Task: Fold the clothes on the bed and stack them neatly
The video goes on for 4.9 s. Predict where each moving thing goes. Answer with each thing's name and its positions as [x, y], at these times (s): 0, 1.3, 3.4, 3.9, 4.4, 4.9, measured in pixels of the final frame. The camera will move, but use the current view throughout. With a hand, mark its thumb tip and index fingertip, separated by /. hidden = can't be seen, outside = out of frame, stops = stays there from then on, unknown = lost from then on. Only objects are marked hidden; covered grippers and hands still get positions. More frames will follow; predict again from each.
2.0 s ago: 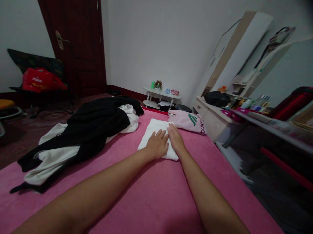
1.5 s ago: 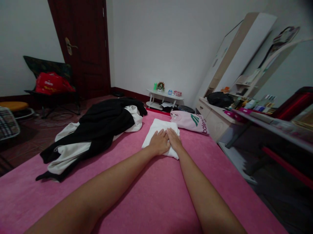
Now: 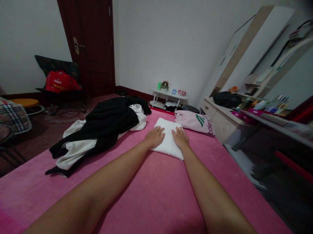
folded white shirt: [168, 138] [168, 138] [186, 130] [184, 139] [209, 139] [208, 139]
left hand: [165, 133]/[164, 129] [165, 133]/[164, 129] [154, 118]/[162, 125] [166, 131]/[161, 124] [163, 132]/[159, 125] [163, 133]/[161, 127]

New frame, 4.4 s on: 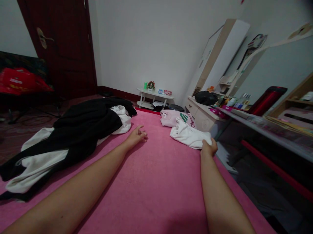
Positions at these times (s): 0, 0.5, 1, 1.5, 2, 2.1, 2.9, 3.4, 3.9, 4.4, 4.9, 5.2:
left hand: [147, 133]/[144, 126] [148, 134]/[146, 128] [149, 135]/[148, 132] [151, 135]/[149, 134] [150, 136]/[150, 135] [151, 137]/[150, 135] stops
right hand: [203, 139]/[210, 136] [200, 136]/[204, 130] [180, 137]/[180, 132] unknown

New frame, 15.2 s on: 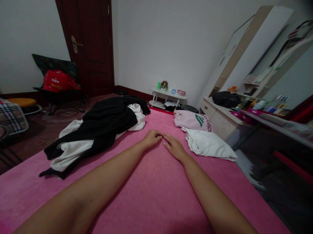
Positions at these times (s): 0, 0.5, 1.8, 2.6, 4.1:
black garment: [105, 124] [105, 124] [105, 124] [105, 124] [143, 146]
left hand: [161, 137]/[165, 136] [161, 138]/[165, 136] [161, 138]/[165, 136] [161, 137]/[165, 136] [189, 107]/[183, 109]
right hand: [163, 143]/[162, 136] [163, 143]/[162, 136] [164, 143]/[162, 136] [163, 143]/[162, 136] [177, 121]/[177, 118]

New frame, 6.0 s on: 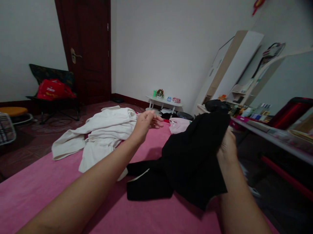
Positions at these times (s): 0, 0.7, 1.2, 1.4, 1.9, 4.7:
black garment: [191, 159] [171, 163] [176, 161] [179, 145] [168, 151] [160, 185]
small pale pink cloth: [153, 114] [141, 118] stops
left hand: [156, 110]/[158, 119] [141, 136]/[142, 129] [171, 148]/[177, 140] [160, 125]/[162, 123] [150, 129]/[143, 124] [176, 127]/[172, 125]
right hand: [217, 124]/[218, 122] [177, 151]/[175, 146] [200, 121]/[201, 122] [213, 119]/[215, 119] [186, 131]/[189, 127] [164, 142]/[164, 131]

